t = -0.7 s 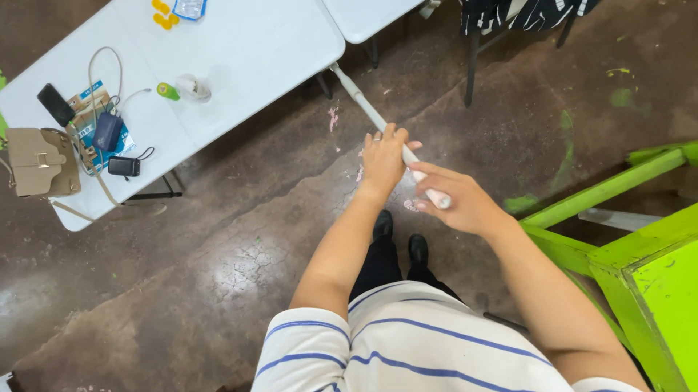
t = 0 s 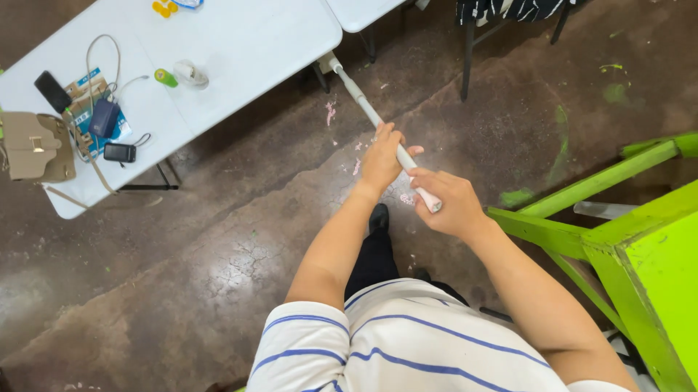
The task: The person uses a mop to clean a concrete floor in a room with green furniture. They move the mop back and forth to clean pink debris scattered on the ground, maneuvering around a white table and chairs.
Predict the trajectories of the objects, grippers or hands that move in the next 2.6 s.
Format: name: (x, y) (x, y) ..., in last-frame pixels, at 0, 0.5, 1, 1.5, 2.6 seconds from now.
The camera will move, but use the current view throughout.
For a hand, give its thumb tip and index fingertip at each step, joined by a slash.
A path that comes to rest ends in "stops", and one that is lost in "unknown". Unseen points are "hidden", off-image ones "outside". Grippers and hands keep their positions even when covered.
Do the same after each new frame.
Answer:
white flat mop: (373, 115) (416, 196) (418, 191) (376, 87) outside
left hand: (421, 151)/(401, 145) (476, 233)/(451, 221) (442, 237)/(442, 198) (397, 215)/(375, 192) outside
right hand: (416, 198)/(412, 188) (493, 316)/(482, 303) (466, 300)/(471, 289) (407, 154)/(404, 138) outside

